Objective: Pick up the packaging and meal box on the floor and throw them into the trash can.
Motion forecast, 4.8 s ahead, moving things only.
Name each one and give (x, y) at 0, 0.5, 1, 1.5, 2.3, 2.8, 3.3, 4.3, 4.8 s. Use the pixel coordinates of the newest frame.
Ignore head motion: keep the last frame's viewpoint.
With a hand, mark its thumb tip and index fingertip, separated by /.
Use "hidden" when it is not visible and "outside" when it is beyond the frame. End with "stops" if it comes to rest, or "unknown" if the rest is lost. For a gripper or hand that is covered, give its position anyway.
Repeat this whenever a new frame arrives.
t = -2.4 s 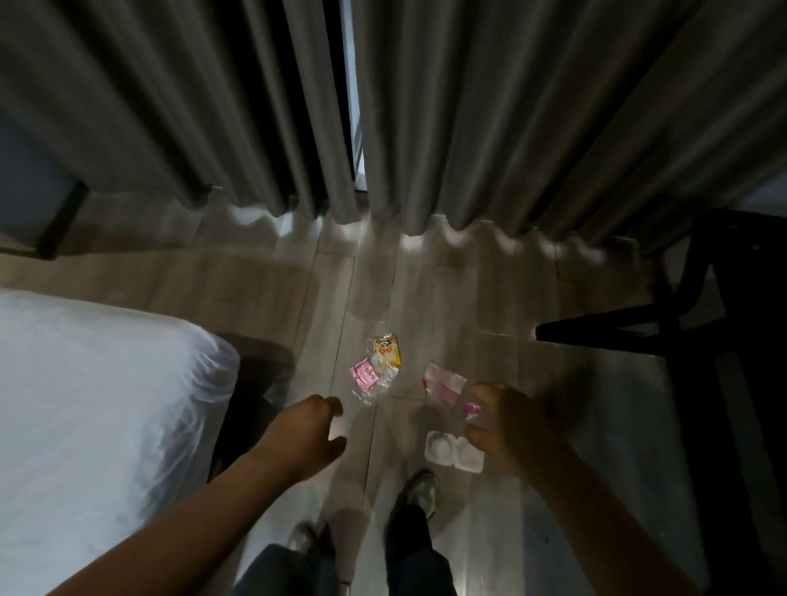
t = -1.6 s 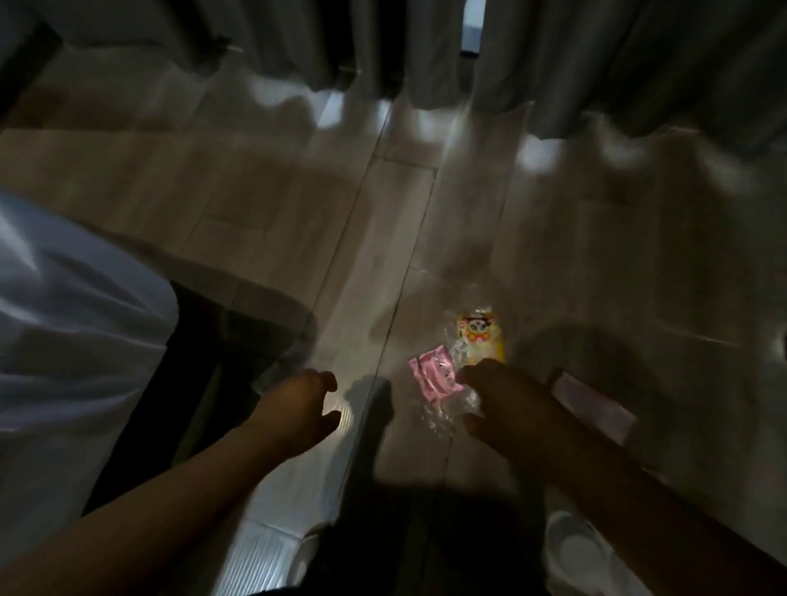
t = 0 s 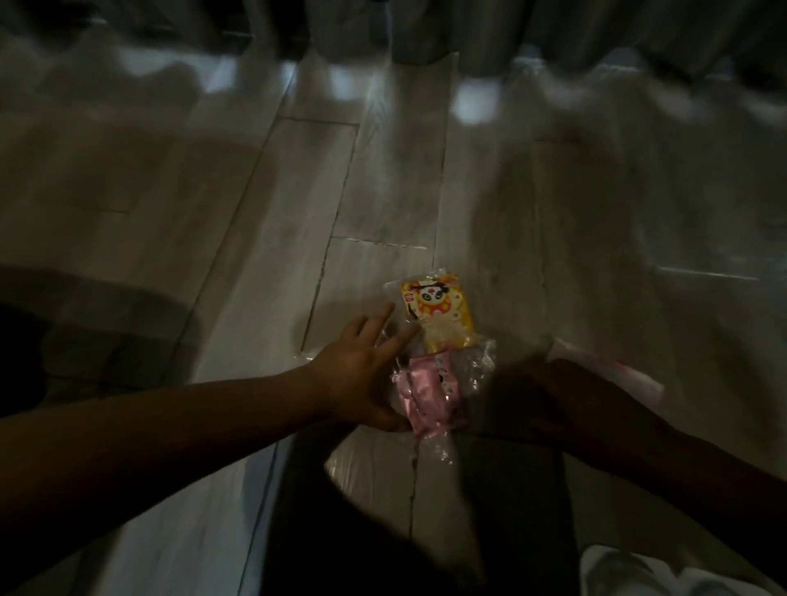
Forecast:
clear plastic bag with yellow and pink wrappers: (433, 362) (441, 365) (432, 369) (439, 374) (438, 382) (488, 421) (551, 463) (538, 424) (536, 417)
pink and white wrapper: (609, 375) (597, 385) (537, 397) (540, 404) (503, 386) (657, 447) (704, 568) (685, 527) (691, 520)
white two-compartment meal box: (670, 578) (670, 578) (670, 578) (670, 578) (670, 578) (670, 578) (670, 578) (629, 532) (634, 521)
left hand: (404, 426)/(415, 318) (436, 425)/(439, 329) (435, 420)/(430, 352) (451, 413)/(443, 384) (443, 421)/(432, 396) (475, 435)/(468, 418) (560, 487)/(522, 384) (533, 486)/(545, 403) (546, 444)/(546, 415)
right hand: (526, 401)/(518, 369) (577, 423)/(597, 386) (572, 431)/(621, 380) (557, 465)/(593, 399) (491, 407)/(518, 373) (628, 472)/(649, 453) outside/(680, 550) (628, 576)/(697, 503) (655, 551)/(706, 506)

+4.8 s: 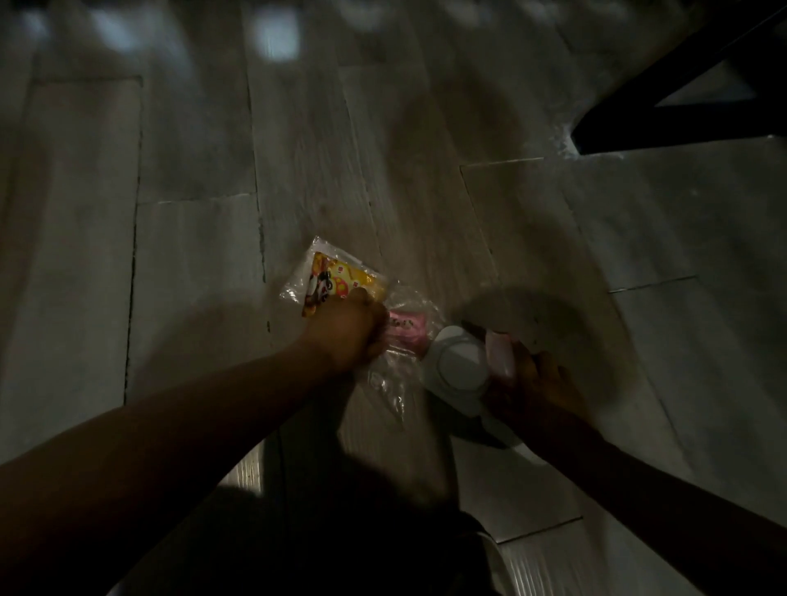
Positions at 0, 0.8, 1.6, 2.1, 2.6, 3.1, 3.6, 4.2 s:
clear plastic bag with yellow and pink wrappers: (369, 317) (360, 289) (337, 294) (335, 291) (303, 173) hidden hidden hidden
pink and white wrapper: (499, 356) (505, 347) (468, 336) (482, 324) (470, 193) hidden hidden hidden
white two-compartment meal box: (467, 375) (464, 347) (433, 335) (445, 316) (423, 193) hidden hidden hidden
left hand: (386, 338)/(386, 315) (356, 298)/(359, 302) (326, 305)/(333, 303) (326, 300)/(328, 304) (285, 189)/(286, 185) unknown
right hand: (479, 390)/(517, 344) (482, 395)/(517, 337) (438, 380)/(484, 319) (442, 382)/(489, 304) (415, 245)/(473, 187) unknown

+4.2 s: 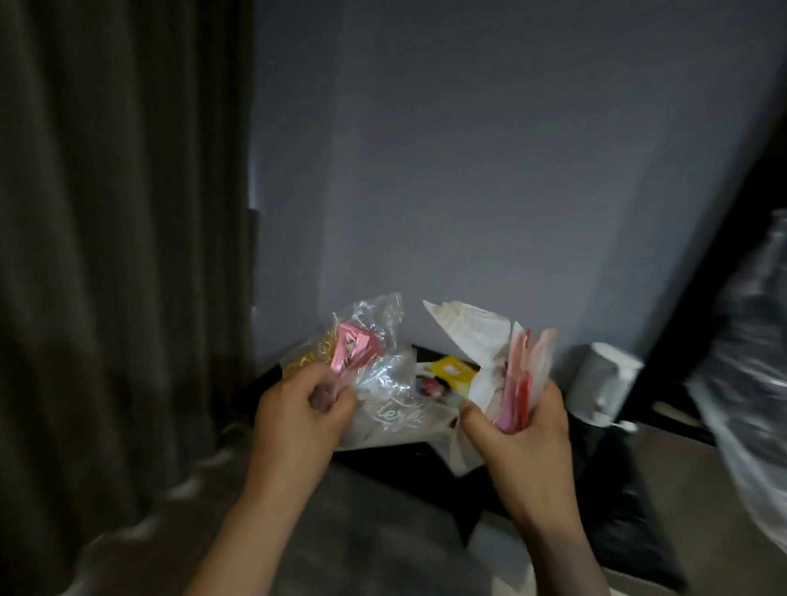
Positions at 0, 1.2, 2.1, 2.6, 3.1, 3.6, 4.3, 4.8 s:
clear plastic bag with yellow and pink wrappers: (366, 372) outside outside outside outside outside outside outside
pink and white wrapper: (525, 375) hidden hidden hidden hidden hidden outside outside
white two-compartment meal box: (481, 358) hidden hidden hidden hidden hidden outside outside
left hand: (349, 392)/(333, 408) outside outside outside outside outside outside outside

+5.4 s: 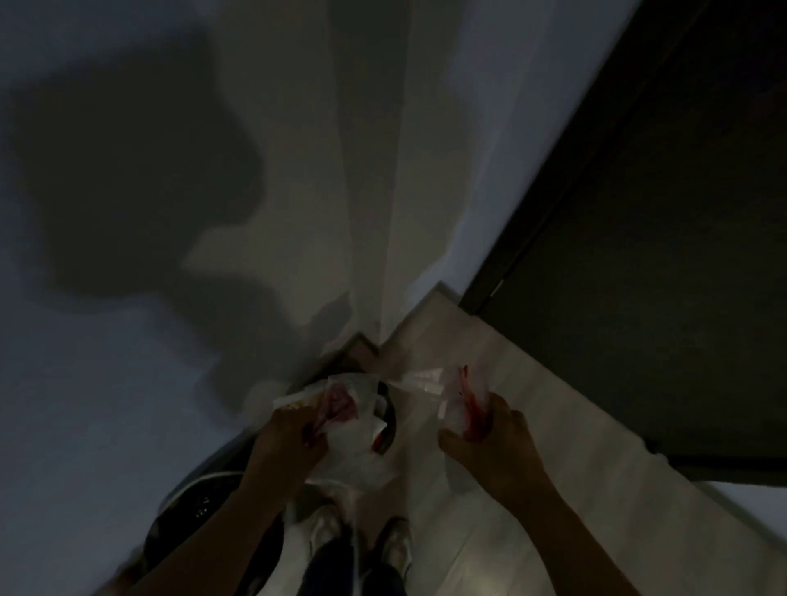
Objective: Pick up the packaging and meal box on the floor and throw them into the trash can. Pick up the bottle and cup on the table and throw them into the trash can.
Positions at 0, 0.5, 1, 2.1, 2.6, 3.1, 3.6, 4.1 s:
clear plastic bag with yellow and pink wrappers: (344, 424) (360, 416) (349, 397) (347, 393) hidden hidden hidden hidden
pink and white wrapper: (470, 401) (437, 400) (420, 403) (344, 409) (348, 397) (348, 397) (348, 397) hidden
white two-compartment meal box: (440, 393) (420, 403) (405, 408) (329, 412) (343, 413) (343, 413) (343, 413) hidden
left hand: (323, 437)/(320, 426) (349, 415)/(345, 409) (347, 418)/(337, 393) (287, 438)/(286, 436) (293, 432)/(289, 428) (290, 429)/(290, 423) outside/(24, 580) unknown
right hand: (434, 436)/(480, 391) (412, 420)/(444, 399) (396, 423)/(425, 405) (329, 432)/(353, 401) (345, 417)/(350, 393) (354, 402)/(357, 385) (200, 501)/(170, 446) unknown

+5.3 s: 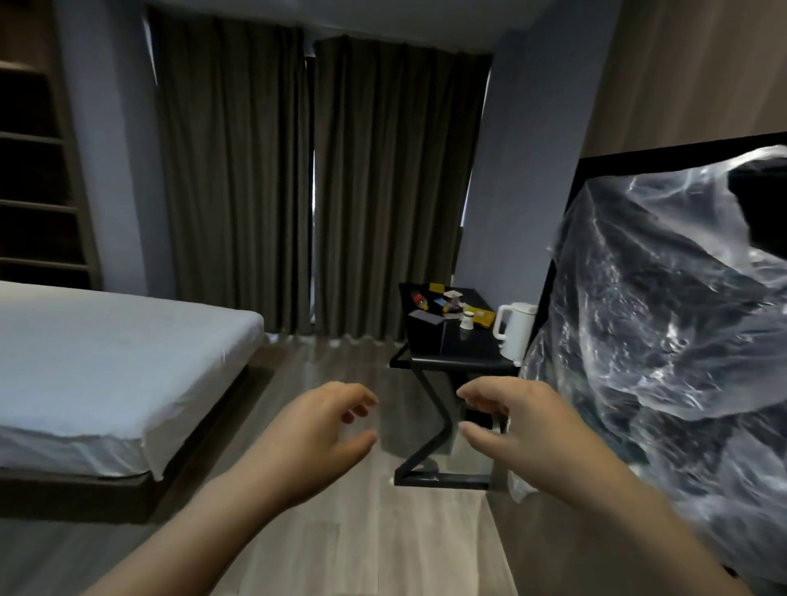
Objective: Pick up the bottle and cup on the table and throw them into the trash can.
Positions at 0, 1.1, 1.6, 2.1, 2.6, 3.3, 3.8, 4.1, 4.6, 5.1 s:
left hand: (382, 430)/(386, 397) (354, 272)/(357, 266) (364, 268)/(365, 264) (365, 263)/(367, 260) (389, 262)/(391, 260) (411, 273)/(413, 268) (421, 282)/(425, 282) (425, 290)/(432, 290) (422, 301)/(431, 302) (430, 302)/(436, 302)
right hand: (456, 423)/(451, 386) (386, 283)/(389, 276) (393, 278)/(395, 274) (389, 272)/(393, 270) (409, 274)/(412, 273) (423, 285)/(423, 280) (439, 299)/(448, 301) (454, 307)/(464, 310) (461, 313)/(478, 317) (453, 309)/(464, 313)

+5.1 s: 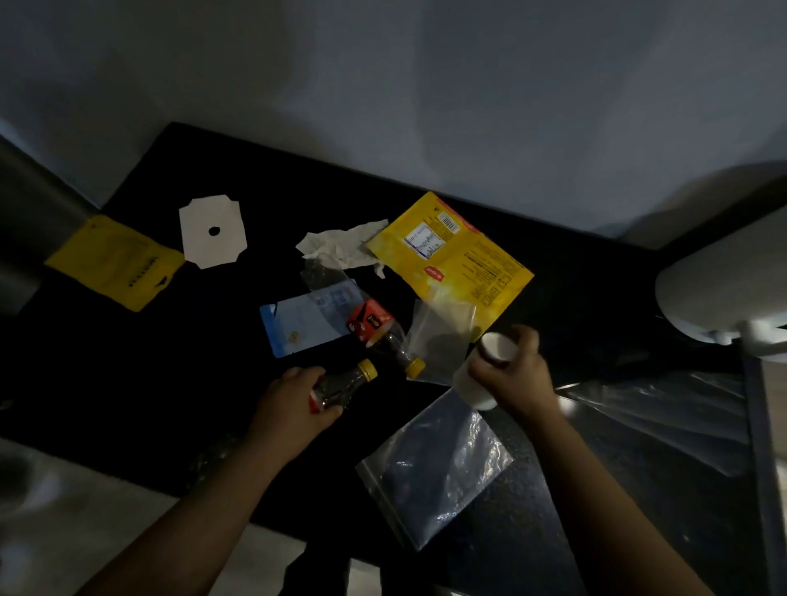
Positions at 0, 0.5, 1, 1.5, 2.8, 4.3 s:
plastic bottle with red label and yellow cap: (295, 414) (297, 407) (300, 407) (315, 395) (391, 400) hidden
white paper cup: (484, 369) (446, 340) (504, 384) (495, 437) (594, 510) hidden
small translucent plastic bag: (440, 338) (420, 340) (469, 362) (445, 420) (526, 461) hidden
large clear zip bag: (435, 467) (435, 467) (435, 467) (435, 467) (594, 472) hidden
left hand: (341, 407)/(322, 366) (339, 401)/(318, 363) (340, 403)/(322, 367) (343, 402)/(328, 369) (422, 420)/(416, 373) unknown
right hand: (472, 357)/(507, 330) (423, 344)/(457, 324) (472, 385)/(495, 369) (460, 443)/(482, 419) (556, 486)/(614, 494) unknown

